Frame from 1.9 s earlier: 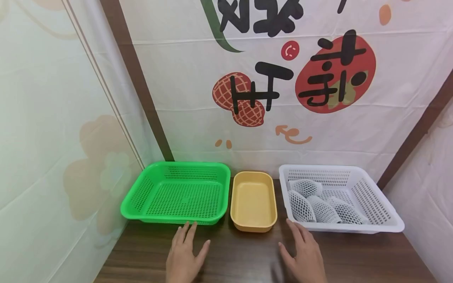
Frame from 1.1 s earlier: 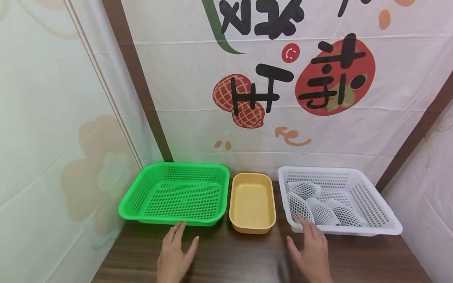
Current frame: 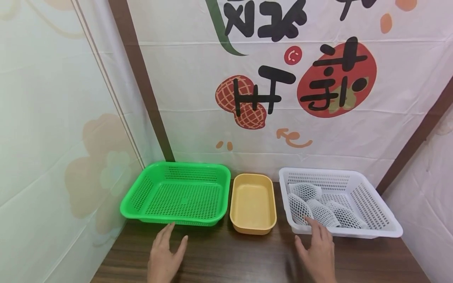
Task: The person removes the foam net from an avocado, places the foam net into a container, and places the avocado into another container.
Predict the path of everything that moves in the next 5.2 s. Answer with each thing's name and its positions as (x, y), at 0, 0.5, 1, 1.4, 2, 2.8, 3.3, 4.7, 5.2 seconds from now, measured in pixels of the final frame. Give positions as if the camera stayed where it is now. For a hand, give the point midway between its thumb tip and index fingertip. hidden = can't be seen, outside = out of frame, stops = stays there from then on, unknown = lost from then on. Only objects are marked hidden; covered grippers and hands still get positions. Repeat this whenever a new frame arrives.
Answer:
left hand: (172, 229) (163, 230) (162, 228) (162, 226) (155, 224) (149, 223) (145, 219) (127, 210) (123, 209)
right hand: (292, 227) (294, 226) (293, 225) (294, 223) (295, 222) (297, 219) (298, 217) (297, 214) (297, 212)

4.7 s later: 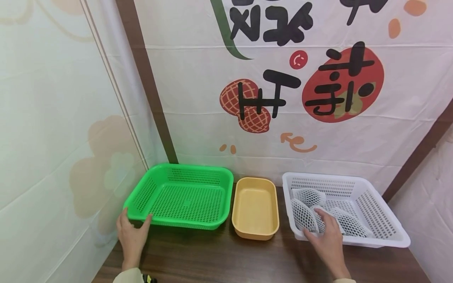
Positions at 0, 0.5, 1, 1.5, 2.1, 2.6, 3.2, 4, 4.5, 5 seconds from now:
white foam net: (304, 216) (304, 216) (304, 216) (304, 216) (304, 216) (304, 216) (304, 216) (300, 211) (299, 211) (301, 207)
dark green avocado: (304, 217) (304, 217) (304, 217) (304, 217) (304, 217) (304, 217) (304, 217) (300, 212) (299, 212) (301, 207)
right hand: (300, 219) (300, 217) (299, 216) (298, 213) (297, 210) (295, 212) (294, 213) (291, 213) (290, 213) (290, 207)

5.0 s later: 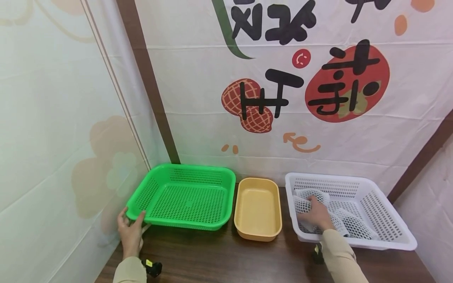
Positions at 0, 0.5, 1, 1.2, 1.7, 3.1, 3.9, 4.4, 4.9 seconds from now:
white foam net: (304, 208) (311, 205) (312, 205) (313, 205) (314, 205) (314, 206) (314, 206) (313, 206) (311, 207)
dark green avocado: (304, 208) (312, 205) (314, 205) (314, 205) (316, 205) (316, 207) (316, 207) (314, 207) (312, 208)
left hand: (127, 208) (124, 210) (126, 209) (126, 208) (125, 210) (117, 207) (125, 201) (143, 197) (161, 203)
right hand: (293, 208) (301, 207) (305, 207) (305, 207) (305, 206) (304, 206) (304, 207) (303, 207) (299, 207)

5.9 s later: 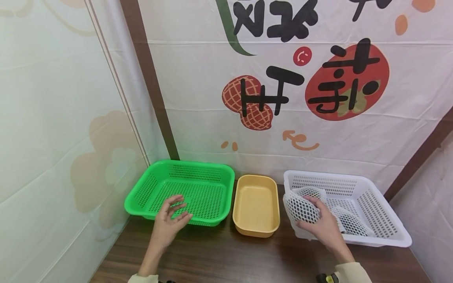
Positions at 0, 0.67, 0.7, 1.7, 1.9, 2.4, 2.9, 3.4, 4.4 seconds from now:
white foam net: (302, 210) (296, 215) (296, 215) (288, 226) (284, 230) (279, 236) (274, 243) (269, 251) (262, 258)
dark green avocado: (303, 210) (298, 215) (297, 215) (290, 226) (286, 230) (280, 236) (275, 243) (270, 251) (262, 258)
left hand: (178, 206) (190, 213) (191, 213) (202, 224) (205, 226) (209, 230) (213, 236) (218, 242) (225, 248)
right hand: (290, 208) (285, 214) (284, 214) (279, 226) (275, 229) (270, 235) (266, 242) (260, 250) (254, 256)

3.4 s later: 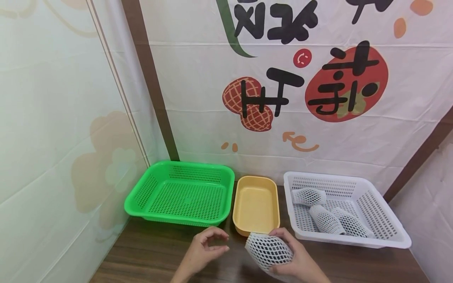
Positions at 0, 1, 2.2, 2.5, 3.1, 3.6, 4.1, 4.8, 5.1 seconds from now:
white foam net: (269, 252) (262, 259) (257, 259) (257, 257) (258, 256) (258, 254) (260, 250) (259, 230) (257, 223)
dark green avocado: (270, 252) (264, 257) (255, 256) (255, 255) (252, 251) (245, 247) (236, 239) (218, 216) (213, 205)
left hand: (218, 242) (226, 249) (236, 257) (241, 257) (238, 253) (232, 248) (224, 240) (203, 220) (198, 213)
right hand: (261, 251) (254, 257) (249, 258) (249, 256) (250, 252) (255, 248) (258, 242) (259, 226) (256, 221)

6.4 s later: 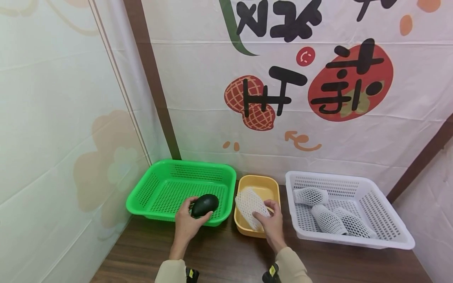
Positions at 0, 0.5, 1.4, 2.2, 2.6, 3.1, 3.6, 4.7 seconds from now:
dark green avocado: (205, 205) (208, 205) (203, 195) stops
left hand: (196, 205) (198, 205) (193, 202) (173, 201) (162, 200) (153, 201) (144, 203) (130, 204)
right hand: (250, 207) (253, 204) (270, 204) (297, 204) (306, 205) (315, 208) (321, 210) (325, 211)

